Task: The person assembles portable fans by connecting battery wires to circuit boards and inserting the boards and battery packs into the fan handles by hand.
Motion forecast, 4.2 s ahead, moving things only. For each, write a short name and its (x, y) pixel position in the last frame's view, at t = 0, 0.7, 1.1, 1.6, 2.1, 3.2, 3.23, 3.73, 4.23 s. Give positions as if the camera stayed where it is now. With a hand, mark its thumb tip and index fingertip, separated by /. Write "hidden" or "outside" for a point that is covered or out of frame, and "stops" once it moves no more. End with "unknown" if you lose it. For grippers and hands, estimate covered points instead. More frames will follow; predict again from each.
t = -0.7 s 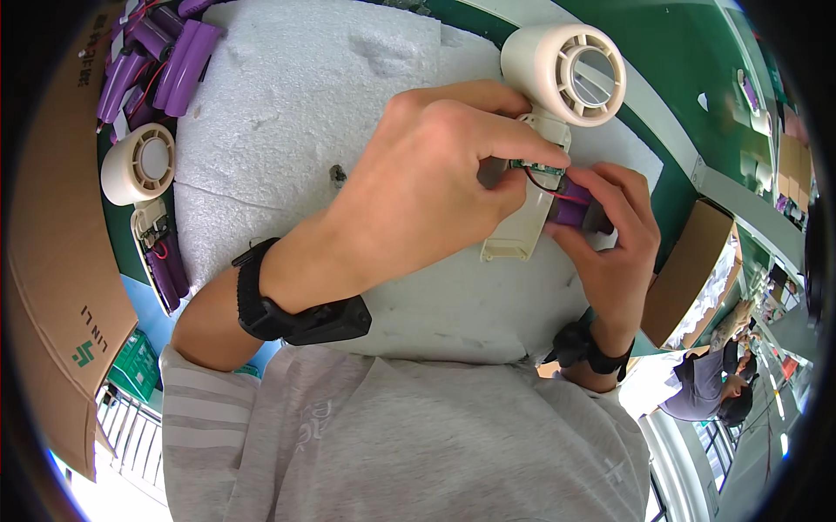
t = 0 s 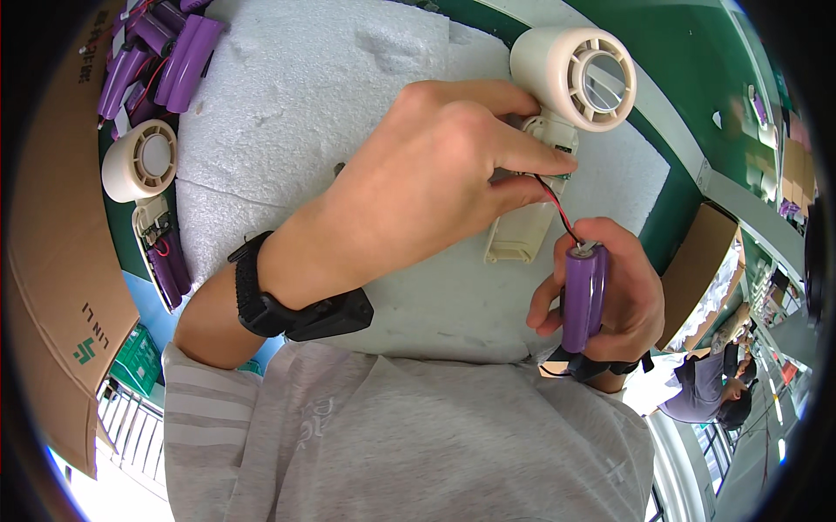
cream portable fan body: (556, 130) (558, 131) (554, 131) (554, 132) (555, 136) (552, 123) (555, 120) (625, 159) (674, 41)
purple battery pack: (584, 295) (528, 259) (520, 241) (524, 233) (525, 231) (527, 206) (528, 205) (572, 260) (655, 85)
left hand: (531, 196)/(561, 160) (530, 185)/(562, 165) (534, 176)/(556, 159) (527, 175)/(555, 154) (516, 193)/(560, 156) (507, 189)/(559, 149) (508, 187)/(558, 147) (501, 198)/(548, 153) (544, 165)/(587, 101)
right hand: (575, 368)/(566, 220) (523, 289)/(534, 227) (518, 274)/(530, 231) (521, 263)/(549, 254) (523, 262)/(546, 256) (511, 262)/(563, 174) (511, 260)/(563, 173) (505, 257)/(537, 179) (636, 118)/(687, 85)

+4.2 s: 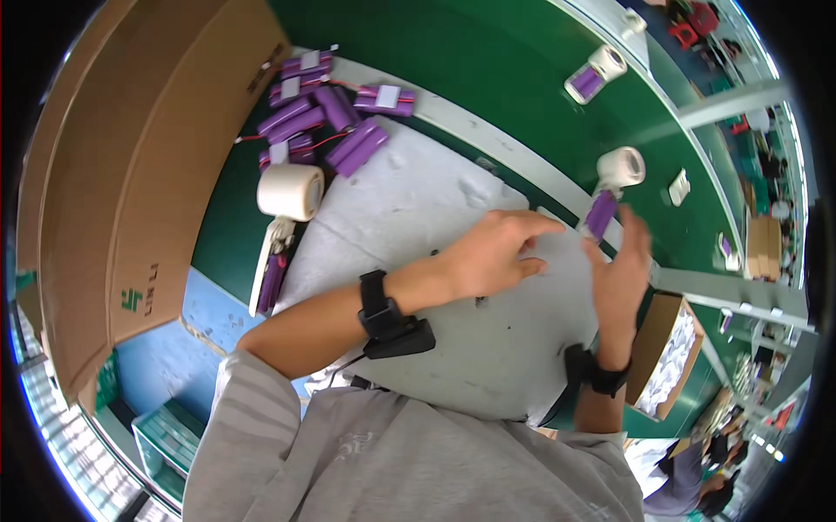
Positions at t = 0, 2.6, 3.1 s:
cream portable fan body: (611, 187) (676, 140) (676, 140)
purple battery pack: (600, 215) (664, 152) (664, 152)
purple battery pack with white label: (385, 99) (385, 99) (450, 95)
left hand: (538, 270)/(562, 230) (431, 27)/(438, 13) unknown

